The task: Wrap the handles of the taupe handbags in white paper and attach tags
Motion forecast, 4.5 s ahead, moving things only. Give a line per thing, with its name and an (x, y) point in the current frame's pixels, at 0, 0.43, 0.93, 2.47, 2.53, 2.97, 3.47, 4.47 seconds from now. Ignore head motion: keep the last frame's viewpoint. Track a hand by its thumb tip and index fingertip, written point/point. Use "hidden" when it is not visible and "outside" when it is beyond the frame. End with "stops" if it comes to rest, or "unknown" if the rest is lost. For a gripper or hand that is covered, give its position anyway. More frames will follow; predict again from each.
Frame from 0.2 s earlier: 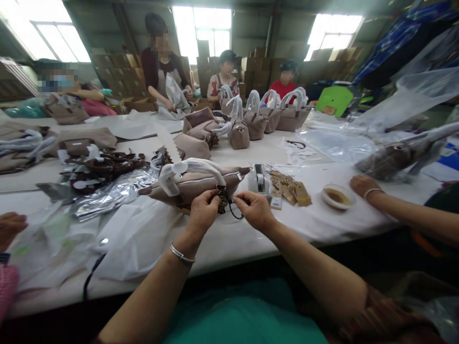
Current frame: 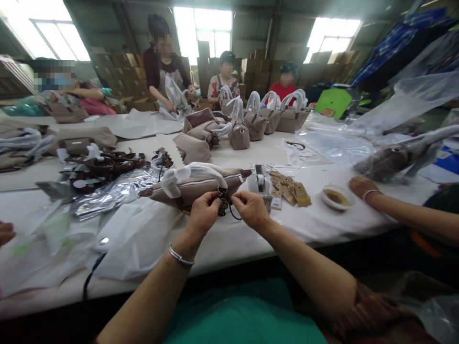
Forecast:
left hand: (222, 199)/(223, 195) (222, 199)/(223, 196) (223, 199)/(223, 196) (223, 231)/(224, 239) (228, 233)/(229, 241) unknown
right hand: (233, 198)/(232, 202) (231, 198)/(229, 204) (230, 198)/(229, 203) (244, 231)/(239, 216) (238, 237)/(227, 225) (231, 231)/(225, 228) (243, 215)/(240, 218) (251, 219)/(250, 225)

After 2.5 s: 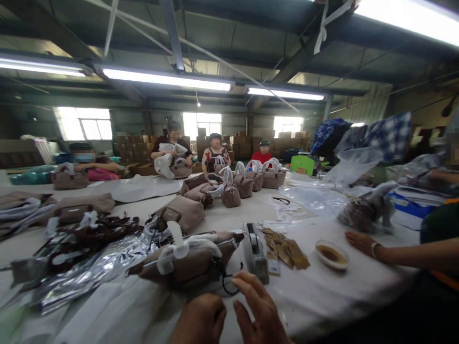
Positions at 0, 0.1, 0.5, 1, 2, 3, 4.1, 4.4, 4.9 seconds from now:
taupe handbag with white-wrapped handles and cord charm: (188, 262) (188, 262) (188, 262) (190, 257) (195, 247) (188, 266) (176, 222) (182, 206) (179, 213)
right hand: (243, 301)/(236, 281) (237, 310)/(225, 293) (230, 306)/(224, 302) (242, 282)/(240, 287) (250, 285)/(250, 295) (234, 278)/(231, 282) (273, 291)/(272, 300) (280, 301)/(277, 308) (283, 308)/(280, 315)

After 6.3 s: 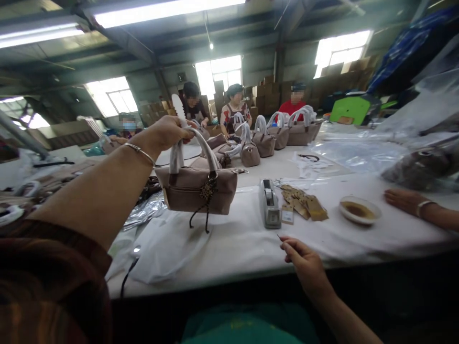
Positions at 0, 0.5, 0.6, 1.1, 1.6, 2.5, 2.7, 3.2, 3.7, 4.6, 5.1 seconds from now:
taupe handbag with white-wrapped handles and cord charm: (199, 188) (209, 187) (210, 188) (207, 206) (202, 206) (205, 204) (208, 206) (215, 203) (210, 205) stops
left hand: (195, 136)/(198, 130) (201, 141)/(202, 137) (203, 143)/(204, 139) (207, 162)/(204, 154) (206, 164)/(201, 162) (197, 188)/(196, 182) (184, 208)/(186, 196) (194, 204)/(194, 195) (188, 204)/(187, 197) (236, 192)/(230, 192) (236, 192)/(231, 192)
right hand: (284, 244)/(281, 247) (273, 235)/(270, 240) (266, 234)/(261, 236) (224, 214)/(220, 211) (214, 226)/(207, 214) (234, 205)/(231, 208) (233, 204)/(231, 208) (207, 221)/(206, 225) (234, 200)/(237, 195) (236, 200)/(235, 200) (236, 198)/(234, 198)

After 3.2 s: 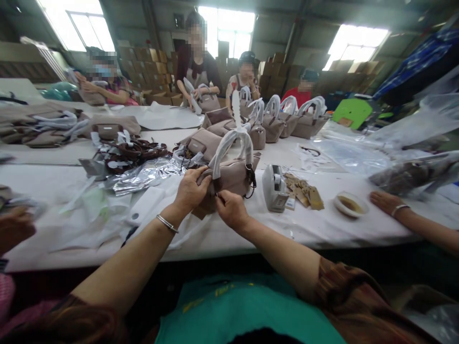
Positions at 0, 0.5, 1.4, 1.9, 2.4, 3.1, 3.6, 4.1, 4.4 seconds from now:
left hand: (209, 177)/(208, 168) (202, 176)/(198, 169) (254, 171)/(246, 171) (254, 172)/(247, 171) (252, 170)/(249, 174) (251, 171)/(245, 174) (247, 166)/(244, 172) stops
right hand: (219, 197)/(217, 201) (248, 179)/(251, 174) (252, 179)/(249, 180) (253, 177)/(249, 177) (254, 177)/(251, 175) (248, 178)/(251, 177) (253, 175)/(252, 179) (251, 177)/(247, 172) (253, 176)/(249, 173)

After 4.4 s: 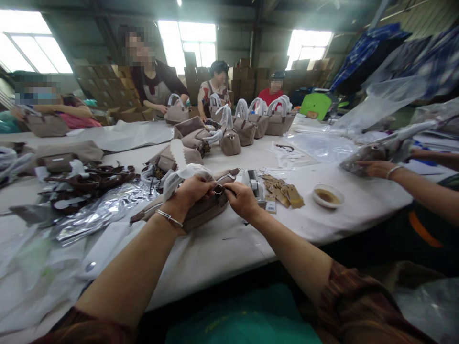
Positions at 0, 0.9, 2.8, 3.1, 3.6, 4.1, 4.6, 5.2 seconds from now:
right hand: (225, 191)/(220, 189) (222, 190)/(220, 191) (224, 190)/(220, 193) (224, 192)/(220, 194) (226, 194)/(222, 196) (226, 190)/(222, 184) (220, 189)/(213, 189) (220, 194)/(211, 197)

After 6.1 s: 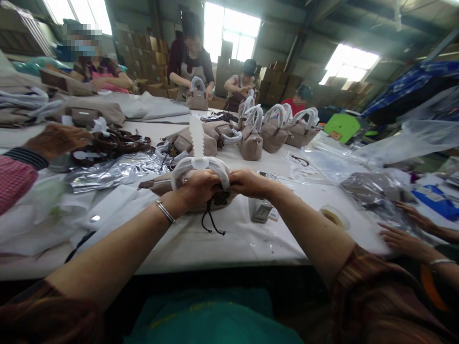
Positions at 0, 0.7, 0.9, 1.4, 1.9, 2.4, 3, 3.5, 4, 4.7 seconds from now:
left hand: (217, 186)/(222, 188) (226, 190)/(220, 189) (225, 190)/(224, 190) (223, 183)/(221, 184) (222, 186)/(227, 183) (224, 190)/(221, 189) (230, 193)/(222, 188) (224, 191)/(222, 191) (224, 198)/(222, 197) (222, 193)/(225, 192)
right hand: (232, 190)/(224, 193) (231, 187)/(231, 189) (231, 186)/(230, 190) (231, 183)/(228, 186) (228, 185)/(221, 183) (229, 188)/(225, 188) (232, 189)/(228, 187) stops

